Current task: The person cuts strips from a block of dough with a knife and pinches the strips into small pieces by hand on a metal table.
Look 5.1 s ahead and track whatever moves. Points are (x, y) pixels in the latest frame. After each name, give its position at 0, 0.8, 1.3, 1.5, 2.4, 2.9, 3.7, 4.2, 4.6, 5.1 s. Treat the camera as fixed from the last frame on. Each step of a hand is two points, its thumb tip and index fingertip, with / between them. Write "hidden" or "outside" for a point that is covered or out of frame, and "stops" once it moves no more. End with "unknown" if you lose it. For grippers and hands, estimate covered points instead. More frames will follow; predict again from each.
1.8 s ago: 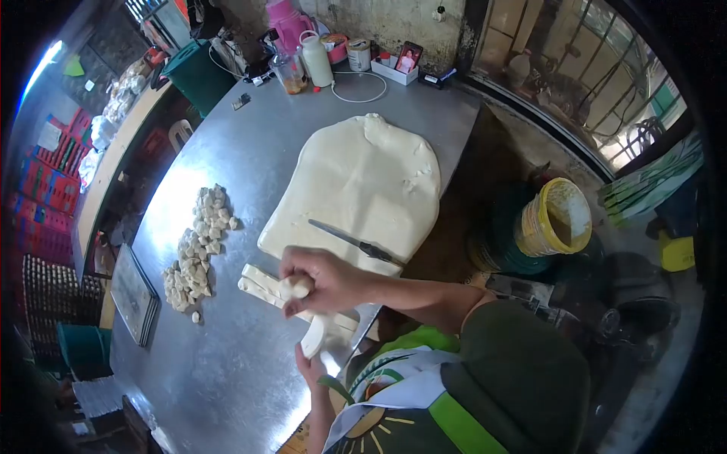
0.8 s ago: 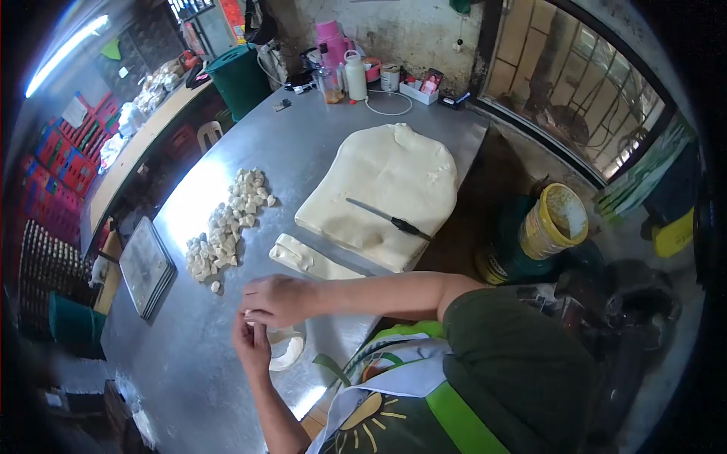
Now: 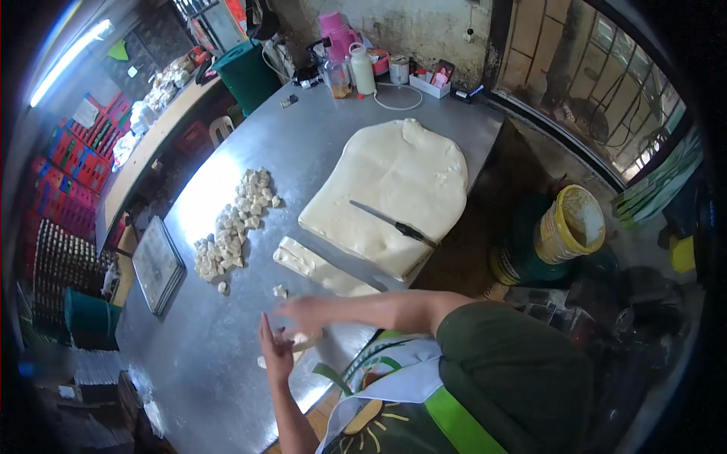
long dough strip: (295, 344) (293, 349) (293, 351) (286, 349) (286, 355) (279, 350) (269, 352) (274, 337) (277, 341) (278, 351)
left hand: (280, 331)/(277, 321) (285, 324)/(281, 312) (281, 323)/(265, 308) (292, 326)/(280, 309) (286, 332)/(276, 319) (292, 339)/(287, 326) (267, 331)/(266, 323) (279, 340)/(273, 329) (288, 340)/(283, 332) (276, 336)/(273, 326)
right hand: (287, 325)/(286, 315) (275, 336)/(276, 320) (286, 337)/(284, 326) (280, 324)/(281, 313) (284, 326)/(282, 313) (293, 315)/(291, 301) (271, 337)/(267, 326) (278, 325)/(277, 315) (275, 330)/(273, 317) (269, 341)/(258, 324)

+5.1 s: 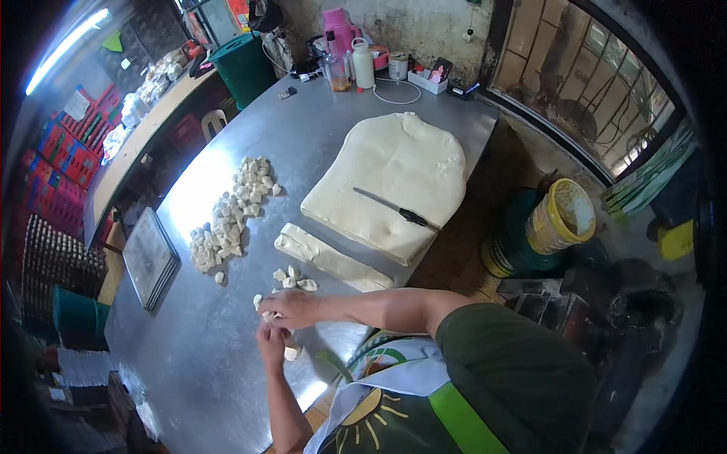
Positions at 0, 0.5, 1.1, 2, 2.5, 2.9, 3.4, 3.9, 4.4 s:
long dough strip: (284, 339) (279, 328) (283, 322) (289, 315) (278, 317) (281, 323) (297, 313) (285, 299) hidden
left hand: (280, 324)/(277, 314) (286, 328)/(253, 302) (285, 316)/(285, 309) (303, 315)/(298, 303) (283, 311)/(274, 297) (288, 313)/(286, 303) (298, 309)/(296, 298) (296, 298)/(294, 291) (261, 336)/(246, 330)
right hand: (275, 328)/(263, 311) (278, 326)/(260, 308) (280, 321)/(275, 313) (296, 307)/(293, 294) (287, 323)/(275, 310) (290, 301)/(281, 279) (294, 285)/(297, 275) (287, 296)/(286, 287) (340, 317)/(323, 285)

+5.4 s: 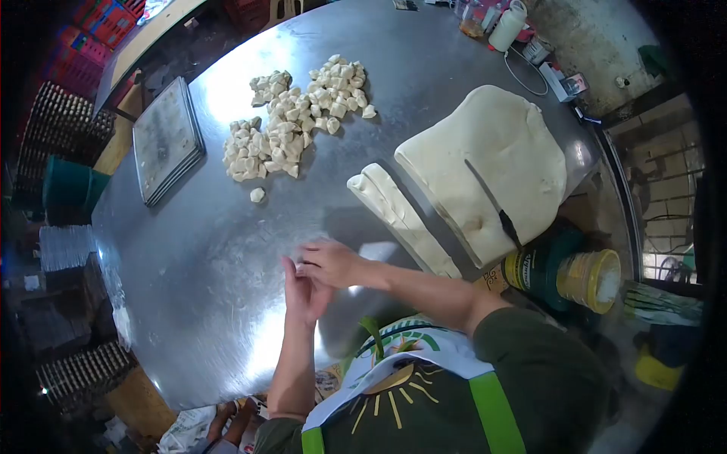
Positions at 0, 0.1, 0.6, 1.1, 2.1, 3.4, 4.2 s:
long dough strip: (399, 227) (399, 227) (393, 276) (472, 288) (397, 341) (357, 310) (367, 319)
left hand: (276, 259)/(312, 242) (305, 284)/(343, 272) (403, 297)/(388, 276) (421, 311)/(420, 299) (377, 309)/(370, 290) (364, 287)/(366, 276) (379, 280)/(375, 270)
right hand: (302, 273)/(297, 255) (318, 239)/(319, 230) (405, 304)/(400, 298) (546, 306)/(565, 286) (398, 340)/(395, 321) (383, 282)/(381, 265) (376, 309)/(371, 285)

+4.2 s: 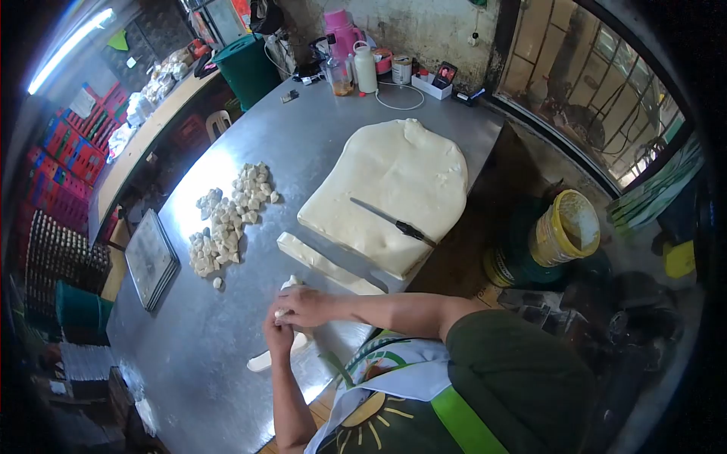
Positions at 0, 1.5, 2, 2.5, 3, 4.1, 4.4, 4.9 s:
long dough strip: (291, 343) (281, 351) (284, 344) (272, 346) (268, 349) (266, 352) (268, 334) (281, 342)
left hand: (290, 310)/(285, 303) (305, 336)/(305, 322) (295, 333)/(289, 322) (280, 327)/(271, 313) (273, 324)/(272, 316) (279, 337)/(272, 326) (279, 325)/(274, 314) (295, 335)/(287, 317)
right hand: (283, 328)/(277, 312) (293, 311)/(293, 294) (280, 323)/(279, 306) (276, 333)/(272, 317) (280, 338)/(272, 324) (274, 332)/(266, 326) (278, 329)/(268, 315) (298, 299)/(298, 283)

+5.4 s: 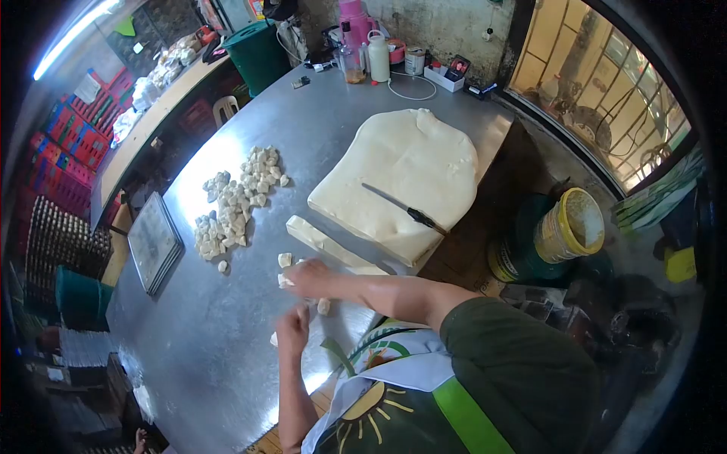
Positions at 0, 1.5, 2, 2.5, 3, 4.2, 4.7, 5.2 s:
long dough strip: (287, 326) (279, 313) (291, 313) (287, 308) (278, 307) (284, 297) hidden hidden
left hand: (299, 315)/(294, 301) (288, 311)/(284, 299) (300, 311)/(297, 299) (295, 306)/(293, 299) (282, 300)/(276, 287) (290, 297)/(283, 282) (299, 279)/(292, 265) (311, 301)/(303, 297)
right hand: (288, 295)/(290, 279) (289, 300)/(285, 287) (296, 287)/(296, 273) (282, 303)/(290, 290) (282, 318)/(274, 301) (288, 308)/(276, 287) (308, 285)/(304, 274) (306, 287)/(295, 263)

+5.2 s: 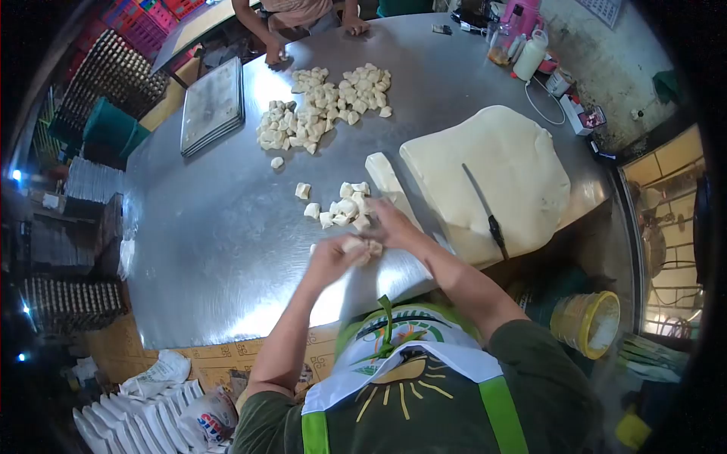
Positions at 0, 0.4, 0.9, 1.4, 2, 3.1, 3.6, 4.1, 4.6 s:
bunch of small dough pieces: (344, 210) (334, 205) (279, 129) (287, 132) stops
left hand: (362, 256)/(355, 246) (318, 218)/(305, 191) (270, 158)/(257, 134) (340, 322)/(342, 317) (381, 333)/(388, 326) outside outside outside (434, 448)/(448, 438)
right hand: (361, 234)/(362, 205) (345, 230)/(344, 185) (300, 150)/(297, 123) (377, 325)/(363, 325) (449, 342)/(442, 337) (376, 417)/(370, 419) (370, 453)/(361, 453) outside outside

